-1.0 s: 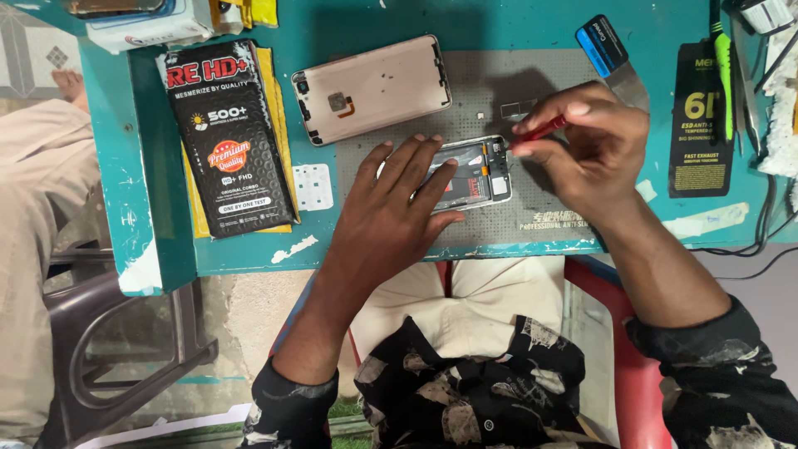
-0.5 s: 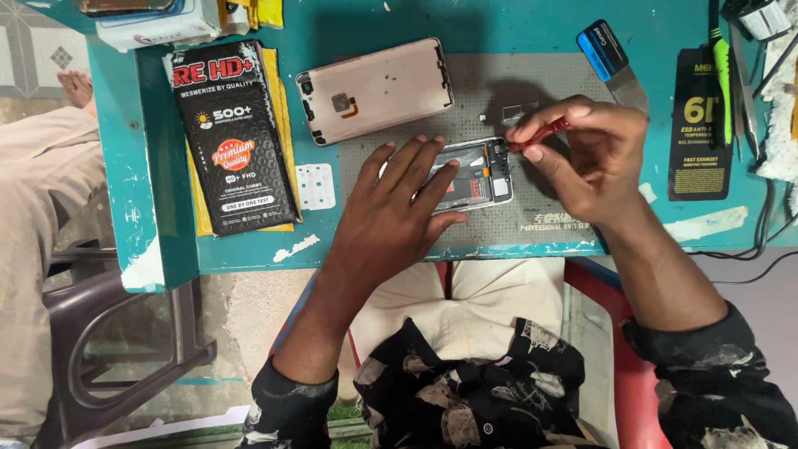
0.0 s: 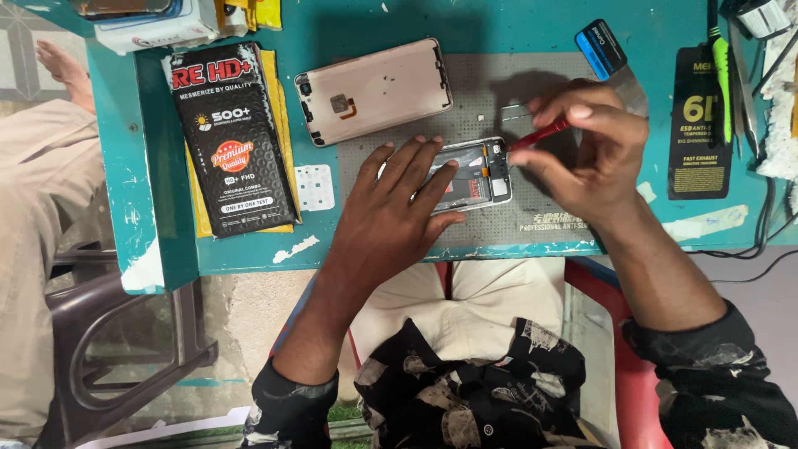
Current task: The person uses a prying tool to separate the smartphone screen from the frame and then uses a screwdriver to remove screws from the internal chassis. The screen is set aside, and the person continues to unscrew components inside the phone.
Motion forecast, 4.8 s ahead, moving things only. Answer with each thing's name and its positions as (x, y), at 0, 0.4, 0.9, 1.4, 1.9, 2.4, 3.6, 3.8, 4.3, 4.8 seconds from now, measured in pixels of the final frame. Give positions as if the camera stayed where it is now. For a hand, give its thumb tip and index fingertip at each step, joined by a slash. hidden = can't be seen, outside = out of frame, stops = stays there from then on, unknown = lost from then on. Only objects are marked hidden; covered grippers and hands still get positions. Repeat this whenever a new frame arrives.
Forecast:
right hand: (513, 154)/(577, 107) (511, 148)/(571, 103) (517, 157)/(563, 115) (507, 156)/(558, 111) (520, 152)/(564, 112) (511, 160)/(561, 121) (511, 152)/(572, 106) (511, 159)/(561, 117) (515, 146)/(569, 107) (515, 164)/(568, 123)

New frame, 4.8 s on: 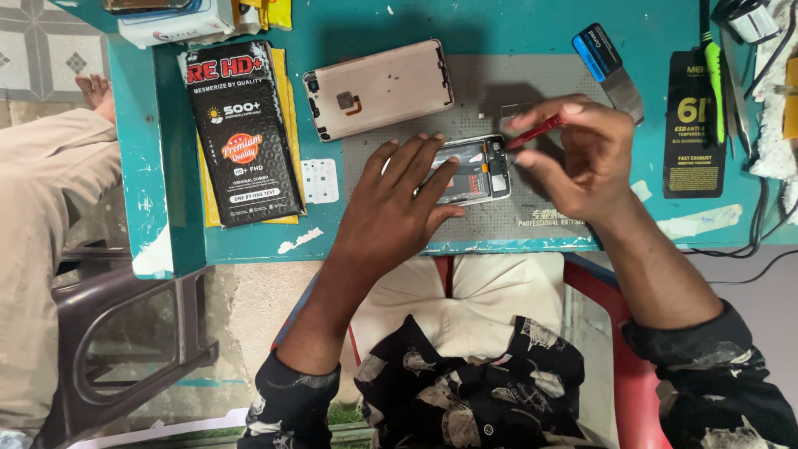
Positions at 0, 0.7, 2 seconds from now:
red precision screwdriver: (535, 131) (566, 130) (574, 163)
opened smartphone chassis: (449, 173) (448, 179) (448, 194)
left hand: (461, 218)/(449, 162) (467, 219)/(450, 160) (495, 212)/(496, 166)
right hand: (518, 160)/(567, 117) (542, 155)/(610, 107) (551, 179)/(617, 139)

